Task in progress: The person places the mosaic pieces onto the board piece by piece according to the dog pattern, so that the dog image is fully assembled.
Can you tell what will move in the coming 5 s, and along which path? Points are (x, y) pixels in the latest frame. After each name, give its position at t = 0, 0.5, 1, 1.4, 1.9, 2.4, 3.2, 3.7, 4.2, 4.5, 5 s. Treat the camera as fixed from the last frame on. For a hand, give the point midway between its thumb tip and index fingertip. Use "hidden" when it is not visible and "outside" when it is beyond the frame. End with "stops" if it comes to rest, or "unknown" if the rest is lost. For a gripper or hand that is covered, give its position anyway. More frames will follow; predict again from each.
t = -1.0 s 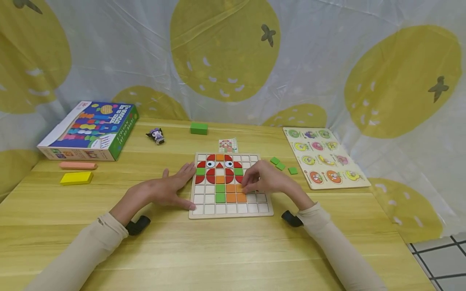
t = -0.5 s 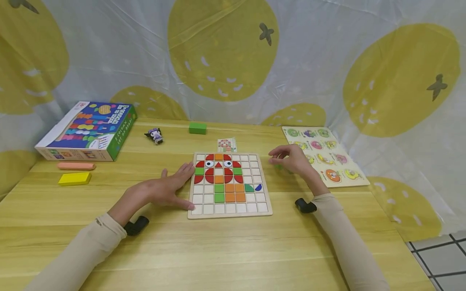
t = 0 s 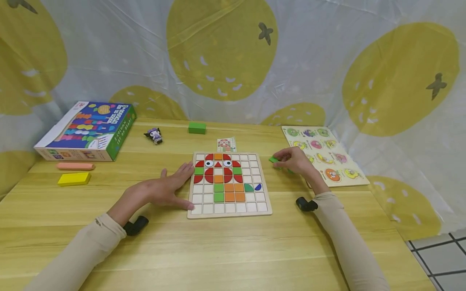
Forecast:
green square mosaic tile: hidden hidden (276, 168) (276, 169) (272, 171) (254, 190) (250, 197) stops
right hand: (269, 162) (269, 162) (272, 169) (273, 171) (269, 168) (251, 186) (245, 187) (266, 166) (285, 170) (286, 172) (283, 174)

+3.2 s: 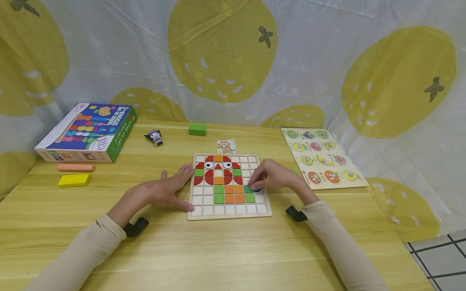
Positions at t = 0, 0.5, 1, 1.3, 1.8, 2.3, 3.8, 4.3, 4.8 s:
green square mosaic tile: (291, 173) (291, 173) (291, 173) (289, 172) (285, 173) (282, 174) (224, 206) (219, 209) (219, 209)
right hand: (245, 188) (266, 168) (284, 171) (285, 173) (282, 175) (281, 172) (221, 202) (218, 204) (240, 180)

